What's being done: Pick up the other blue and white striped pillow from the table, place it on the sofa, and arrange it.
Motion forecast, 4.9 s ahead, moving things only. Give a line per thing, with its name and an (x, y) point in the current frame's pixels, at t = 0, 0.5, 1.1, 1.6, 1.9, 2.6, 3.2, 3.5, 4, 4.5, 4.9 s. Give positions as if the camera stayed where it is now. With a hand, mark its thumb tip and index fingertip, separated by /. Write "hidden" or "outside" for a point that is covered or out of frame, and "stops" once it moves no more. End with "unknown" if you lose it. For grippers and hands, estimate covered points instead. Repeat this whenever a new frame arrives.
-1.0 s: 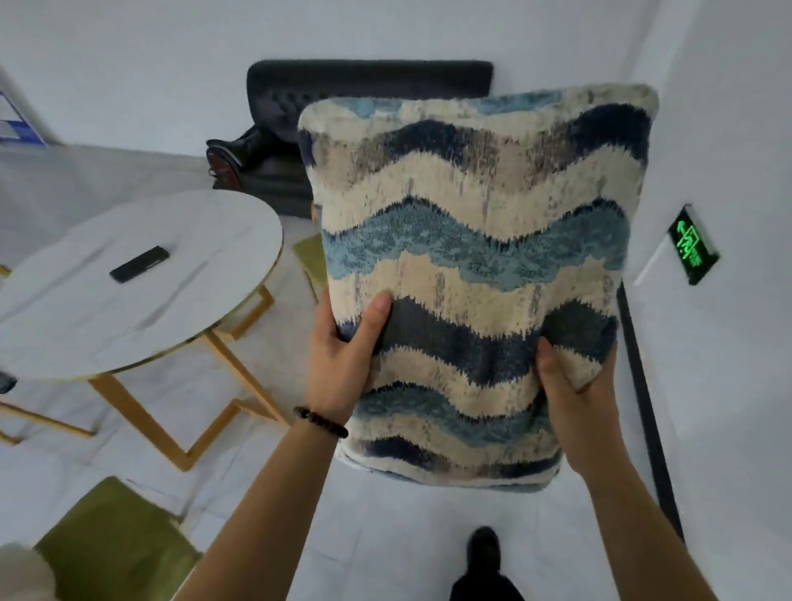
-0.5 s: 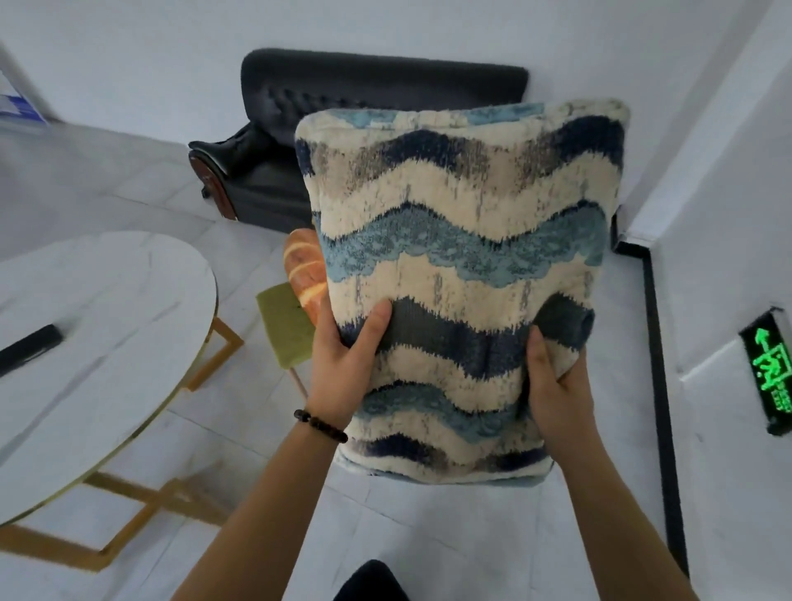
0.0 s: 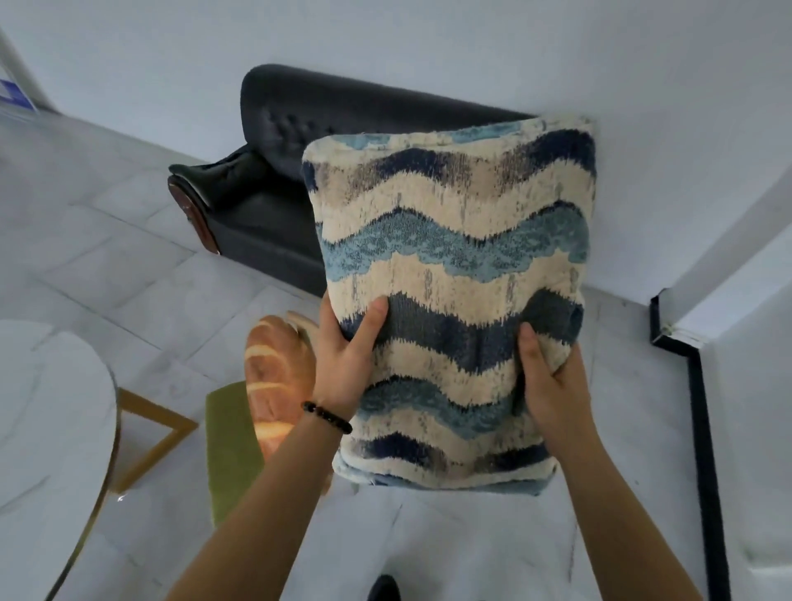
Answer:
blue and white wavy-striped pillow: (448, 307) (418, 150) (280, 78) (269, 60) (263, 53) (258, 111) (286, 171) (286, 154) (299, 153) (307, 163) (300, 153)
left hand: (383, 298)/(356, 277) (384, 147)/(363, 146) (252, 83)/(236, 85) (245, 53)/(233, 56) (239, 48)/(232, 52) (248, 116)/(245, 93) (268, 172)/(272, 163) (277, 148)/(274, 141) (280, 146)/(267, 137) (280, 159)/(269, 159) (293, 145)/(296, 137)
right hand: (525, 328)/(527, 317) (457, 153)/(460, 148) (315, 82)/(314, 78) (294, 66)/(298, 68) (284, 56)/(290, 56) (260, 123)/(263, 116) (284, 170)/(302, 169) (304, 155)/(317, 152) (317, 160)/(342, 170) (316, 182)/(338, 188) (293, 147)/(304, 141)

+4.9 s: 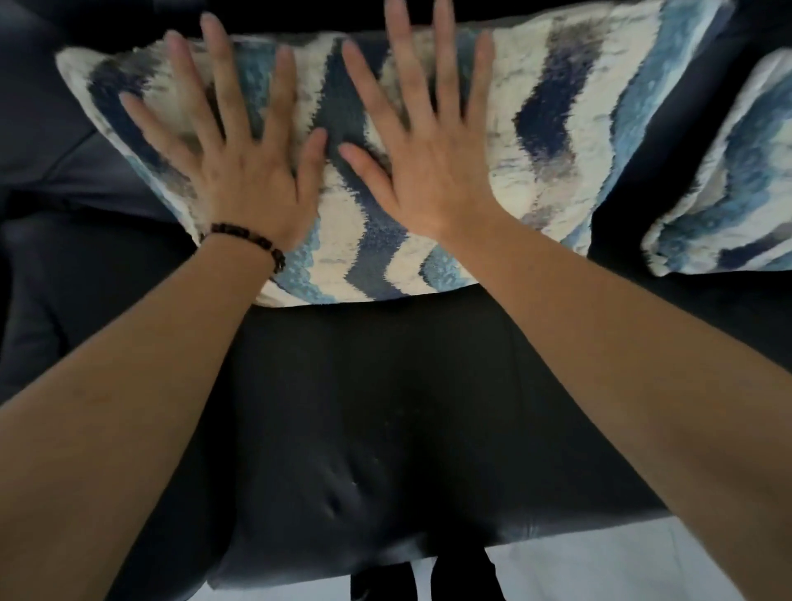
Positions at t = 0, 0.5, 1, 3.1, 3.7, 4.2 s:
blue and white wavy-striped pillow: (396, 155) (393, 157) (404, 210) (393, 147) (390, 175) (396, 148)
left hand: (319, 125)/(285, 44) (347, 166)/(280, 83) (334, 303)/(335, 223) (289, 105)/(197, 58) (351, 263)/(237, 238) (350, 261)/(293, 209)
right hand: (341, 139)/(360, 52) (470, 158)/(535, 52) (510, 262)/(538, 183) (464, 89)/(560, 28) (467, 240)/(565, 187) (482, 262)/(535, 189)

